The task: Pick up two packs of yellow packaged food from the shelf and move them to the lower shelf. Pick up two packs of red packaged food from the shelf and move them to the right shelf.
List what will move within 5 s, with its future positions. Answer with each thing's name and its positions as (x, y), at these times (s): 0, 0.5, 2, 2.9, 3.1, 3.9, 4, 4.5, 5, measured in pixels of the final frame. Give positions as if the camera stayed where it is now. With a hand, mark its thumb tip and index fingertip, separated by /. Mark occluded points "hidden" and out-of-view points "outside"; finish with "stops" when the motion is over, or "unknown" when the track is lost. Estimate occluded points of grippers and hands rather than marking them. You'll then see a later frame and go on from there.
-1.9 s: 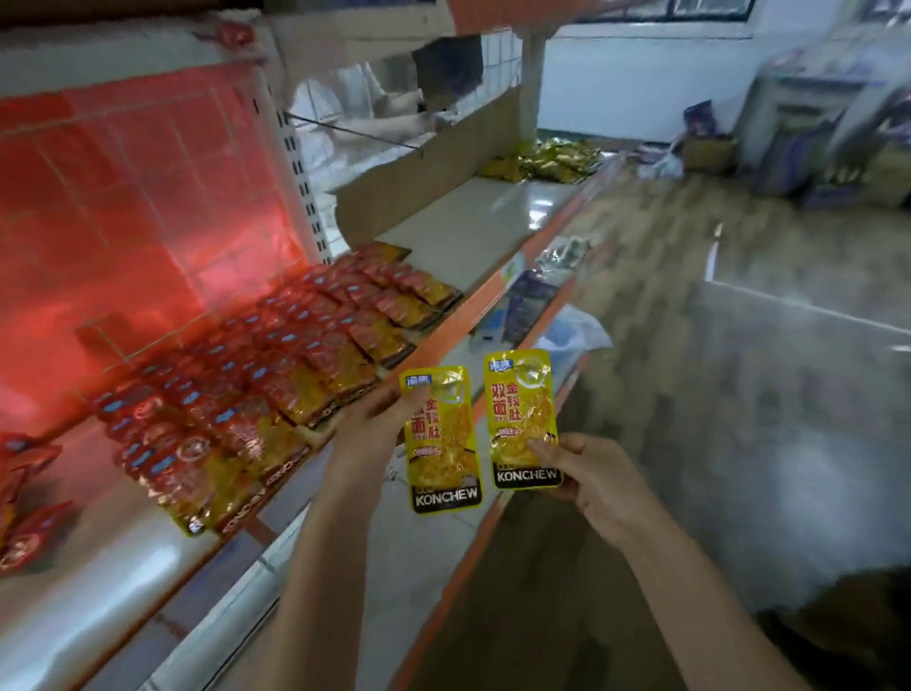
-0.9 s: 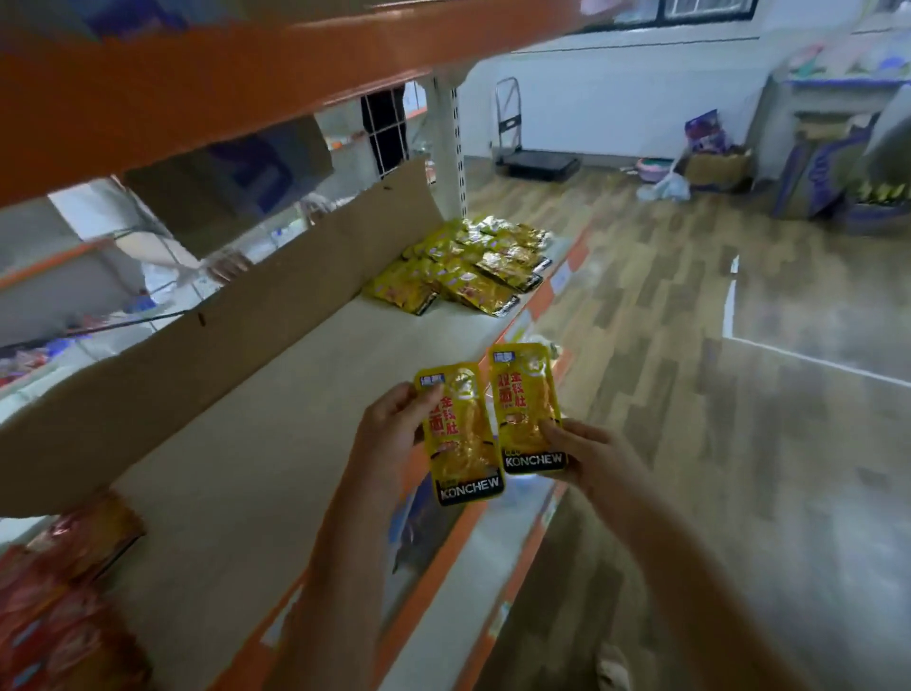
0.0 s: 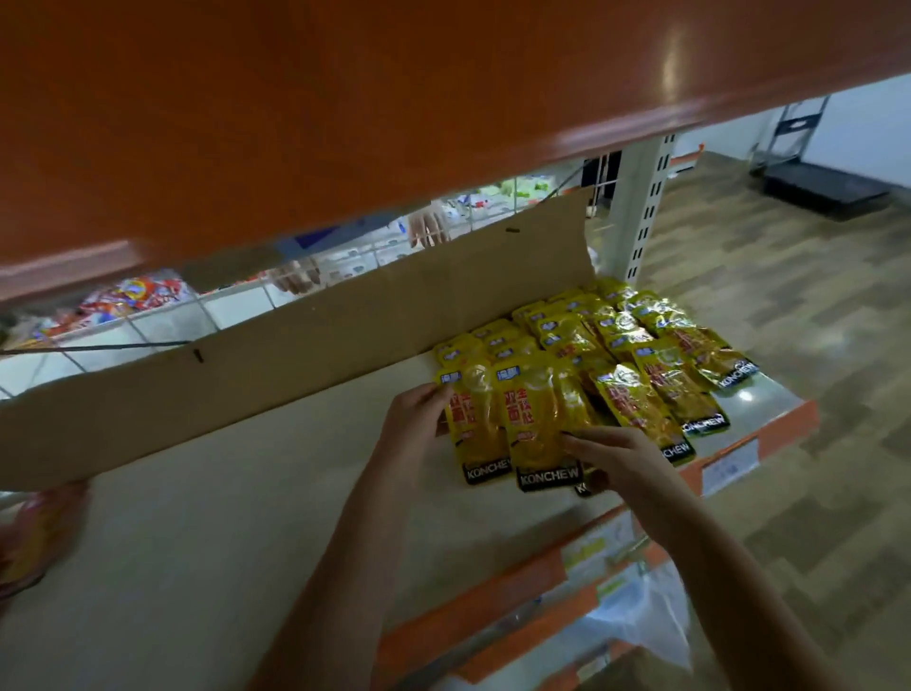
yellow KONCHEW snack pack: (475, 422) (469, 372) (468, 373) hidden hidden hidden hidden hidden hidden
yellow KONCHEW snack pack: (538, 423) (522, 391) (505, 403) (531, 404) (531, 404) hidden hidden hidden hidden
left hand: (451, 386)/(465, 392) (449, 366)/(451, 361) (456, 366)/(449, 361) (376, 415)/(357, 406) (294, 512)/(253, 492) unknown
right hand: (559, 439)/(545, 441) (533, 418)/(564, 429) (530, 404)/(525, 398) (431, 405)/(408, 378) (346, 472)/(319, 442) unknown

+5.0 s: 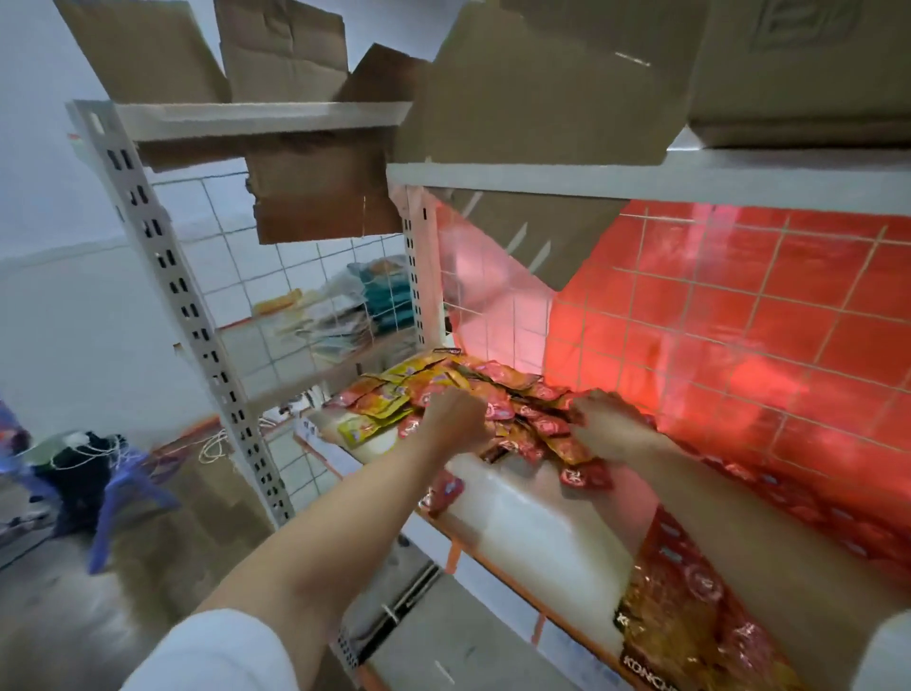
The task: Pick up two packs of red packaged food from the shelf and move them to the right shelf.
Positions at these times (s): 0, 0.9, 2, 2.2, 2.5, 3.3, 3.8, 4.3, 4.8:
red KONCHEW snack pack: hidden (482, 397) (492, 386) (489, 396) (474, 401) (482, 402) (476, 405) (478, 409) (515, 421)
red KONCHEW snack pack: hidden (551, 397) (568, 384) (567, 381) (557, 397) (547, 426) (518, 430) (527, 434) (565, 455)
left hand: (490, 422)/(474, 414) (498, 405)/(472, 388) (475, 377)/(478, 368) (471, 406)/(480, 388) (462, 422)/(486, 403) (478, 417)/(490, 403) (474, 421)/(483, 405) (481, 395)/(490, 403) (522, 389)/(528, 400)
right hand: (570, 424)/(573, 408) (565, 404)/(566, 384) (564, 401)/(567, 393) (568, 402)/(571, 391) (571, 394)/(574, 391) (567, 393)/(536, 415) (512, 392)/(511, 412) (533, 417)/(508, 423) (544, 463)/(543, 469)

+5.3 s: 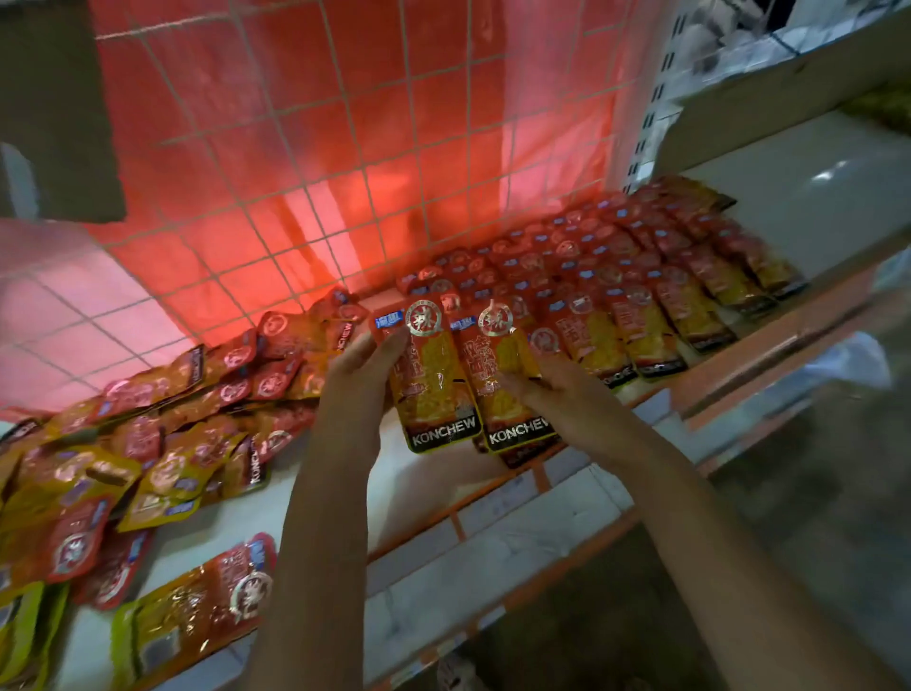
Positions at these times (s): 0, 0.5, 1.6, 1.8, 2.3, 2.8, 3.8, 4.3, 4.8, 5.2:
red KONCHEW snack pack: (424, 376) (725, 365) (801, 206) (766, 188) (705, 190) (677, 198) hidden hidden hidden hidden
red KONCHEW snack pack: (501, 373) (816, 372) (835, 210) (817, 201) (772, 197) (729, 199) (718, 202) stops
left hand: (408, 329)/(418, 324) (708, 312)/(713, 306) (792, 172)/(786, 166) (755, 162)/(745, 160) (697, 161)/(679, 157) (674, 181)/(658, 178) (671, 162)/(648, 175) (605, 304)/(546, 300) (397, 496)/(327, 516) (228, 496)/(170, 506)
right hand: (496, 369)/(494, 396) (823, 361)/(794, 383) (844, 211)/(843, 230) (828, 208)/(821, 209) (794, 194)/(769, 189) (740, 192)/(748, 193) (726, 152)/(715, 151) (607, 300)/(577, 289) (405, 463)/(357, 435) (256, 406)/(242, 390)

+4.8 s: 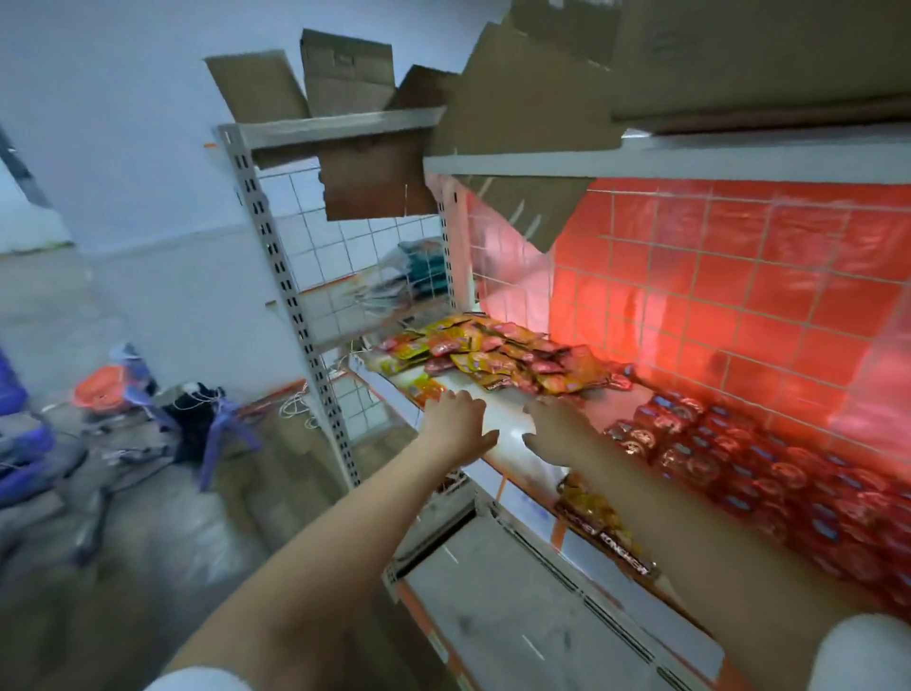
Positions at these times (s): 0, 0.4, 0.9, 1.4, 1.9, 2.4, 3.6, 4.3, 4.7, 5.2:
red KONCHEW snack pack: hidden hidden hidden (466, 337) (453, 323) (467, 342) (525, 395) outside outside hidden
red KONCHEW snack pack: hidden hidden hidden (471, 307) (454, 296) (421, 297) (493, 387) outside hidden hidden
left hand: (497, 429)/(477, 407) (474, 374)/(464, 361) (443, 368)/(449, 337) (455, 350)/(469, 337) (446, 300)/(448, 307) (458, 319)/(460, 324) (549, 365)/(541, 371) outside unknown
right hand: (521, 435)/(527, 407) (520, 363)/(528, 357) (511, 340)/(525, 339) (507, 320)/(514, 328) (507, 316)/(504, 318) (457, 337)/(466, 333) (539, 447)/(545, 445) outside unknown

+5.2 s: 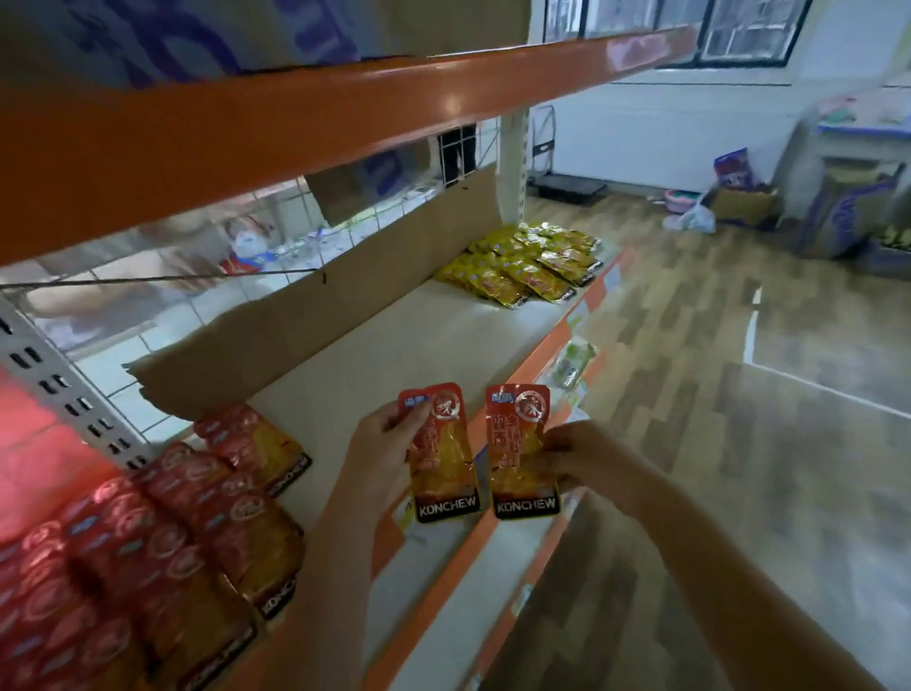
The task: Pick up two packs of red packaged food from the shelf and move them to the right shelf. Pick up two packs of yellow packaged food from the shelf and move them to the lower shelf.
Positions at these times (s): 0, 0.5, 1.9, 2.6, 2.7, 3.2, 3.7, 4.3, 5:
red KONCHEW snack pack: (440, 452) (337, 438) (245, 441) (253, 444) (251, 444) hidden hidden hidden hidden
red KONCHEW snack pack: (521, 450) (393, 412) (290, 472) (300, 474) stops
left hand: (430, 405)/(436, 408) (312, 401)/(315, 401) (219, 444)/(219, 440) (217, 427)/(213, 429) (216, 429)/(214, 430) (204, 453)/(179, 442) outside unknown
right hand: (522, 465)/(524, 460) (399, 422)/(415, 410) (299, 468)/(298, 460) (302, 459)/(323, 458) (299, 461)/(317, 458) (268, 416)/(271, 415) outside unknown

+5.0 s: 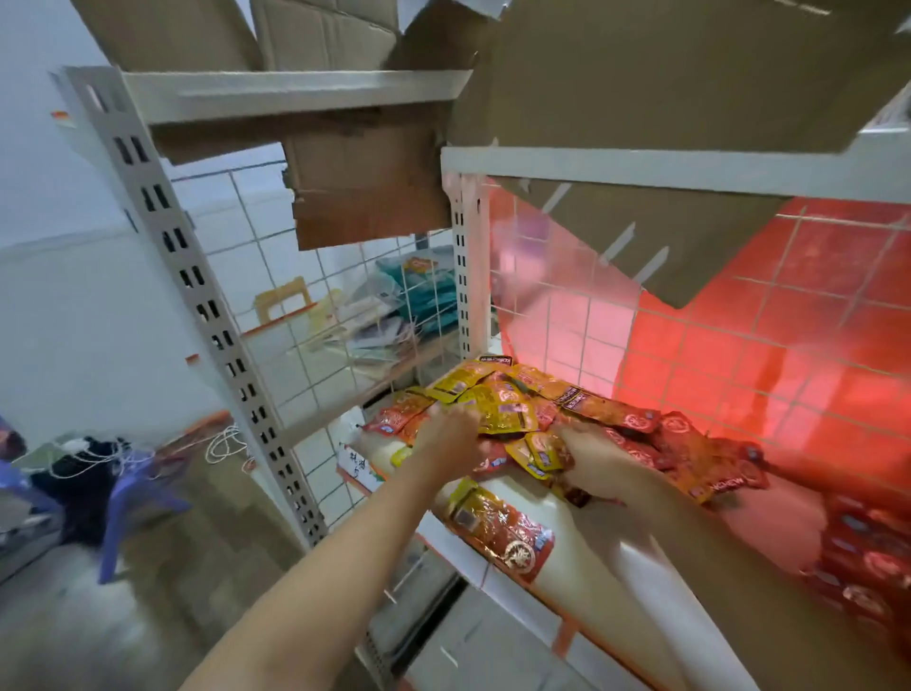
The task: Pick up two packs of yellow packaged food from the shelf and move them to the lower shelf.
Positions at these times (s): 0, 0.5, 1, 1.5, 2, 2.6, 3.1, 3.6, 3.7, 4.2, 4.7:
yellow KONCHEW snack pack: (500, 407) (500, 407) (500, 393) (508, 406) (517, 405) (535, 437) outside hidden hidden hidden hidden
yellow KONCHEW snack pack: (544, 453) (546, 452) (582, 425) (569, 468) (578, 475) (600, 520) outside hidden hidden hidden hidden
left hand: (494, 443)/(473, 425) (496, 456)/(479, 435) (490, 391)/(489, 408) (494, 431)/(509, 419) (510, 428)/(496, 418) (547, 411)/(539, 416) (838, 672)/(845, 686) unknown
right hand: (563, 471)/(550, 425) (558, 470)/(555, 433) (599, 439)/(587, 414) (597, 456)/(580, 446) (578, 434)/(556, 440) (569, 536)/(574, 511) outside unknown

